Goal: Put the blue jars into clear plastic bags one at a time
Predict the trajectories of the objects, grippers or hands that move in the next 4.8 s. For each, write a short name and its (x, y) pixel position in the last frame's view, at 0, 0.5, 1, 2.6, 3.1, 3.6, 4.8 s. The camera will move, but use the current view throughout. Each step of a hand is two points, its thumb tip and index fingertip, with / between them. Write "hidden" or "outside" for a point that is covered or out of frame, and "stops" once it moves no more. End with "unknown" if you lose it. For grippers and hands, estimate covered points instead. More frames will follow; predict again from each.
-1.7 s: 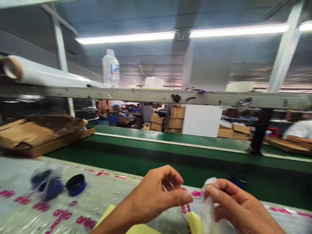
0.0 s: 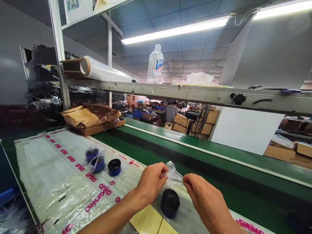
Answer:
blue jar with black lid: (170, 203) (170, 203) (170, 203) (170, 203) (170, 202) (170, 195) (171, 200)
clear plastic bag: (173, 174) (169, 178) (166, 185) (168, 193) (169, 198) (172, 191) (171, 203)
left hand: (164, 177)/(168, 175) (159, 185)/(164, 184) (156, 195)/(163, 198) (161, 206)/(163, 196) (170, 225)/(168, 198) (169, 181)/(162, 201) (164, 178)/(164, 186)
right hand: (187, 182)/(185, 186) (184, 195)/(179, 197) (188, 211)/(180, 211) (186, 210)/(183, 196) (181, 219)/(180, 196) (173, 197)/(175, 209) (184, 187)/(181, 188)

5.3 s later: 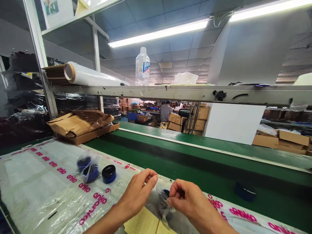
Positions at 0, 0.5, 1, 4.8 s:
left hand: (156, 175)/(159, 180) (164, 221)/(164, 185) (171, 223)/(167, 188) unknown
right hand: (174, 202)/(172, 202) (171, 205)/(170, 202) (177, 189)/(175, 182) unknown

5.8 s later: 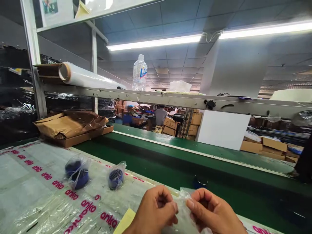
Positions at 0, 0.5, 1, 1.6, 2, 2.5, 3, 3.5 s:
blue jar with black lid: (162, 207) (162, 207) (162, 207) (162, 207) (162, 207) (162, 207) (161, 207) (162, 196)
clear plastic bag: (185, 211) (174, 187) (166, 184) (160, 183) (160, 188) (161, 194) (162, 198) (163, 195)
left hand: (177, 206)/(173, 207) (154, 197)/(167, 195) (157, 182)/(158, 186) (152, 185)/(159, 186) (146, 198)/(154, 191) (142, 210)/(152, 214) (145, 213)/(152, 218) (153, 193)/(153, 190)
right hand: (183, 199)/(190, 207) (183, 184)/(182, 188) (179, 188)/(175, 193) (169, 189)/(167, 192) (173, 200)/(170, 203) unknown

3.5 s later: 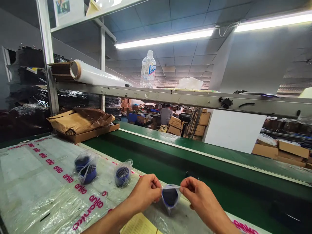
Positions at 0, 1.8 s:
blue jar with black lid: (170, 198) (104, 193)
clear plastic bag: (170, 196) (108, 188)
left hand: (161, 194)/(160, 190) (108, 199)/(112, 176)

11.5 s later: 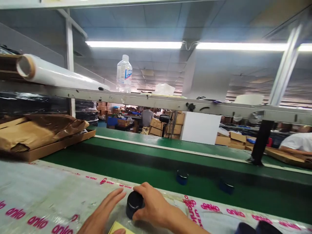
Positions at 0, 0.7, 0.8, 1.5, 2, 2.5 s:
blue jar with black lid: (135, 204) (139, 200) (139, 204) (137, 209) (139, 213) (139, 213)
blue jar with black lid: (182, 177) (177, 172) (170, 180) (159, 207) (161, 210) (163, 210)
left hand: (118, 228)/(124, 195) (144, 208)/(143, 200) (141, 213)/(144, 199) (140, 225)/(142, 205) (140, 230)/(145, 207) (139, 226)/(145, 208)
right hand: (133, 225)/(132, 196) (172, 176)/(173, 170) (166, 184)/(167, 177) (163, 233)/(155, 203) (169, 233)/(159, 197) (174, 225)/(163, 207)

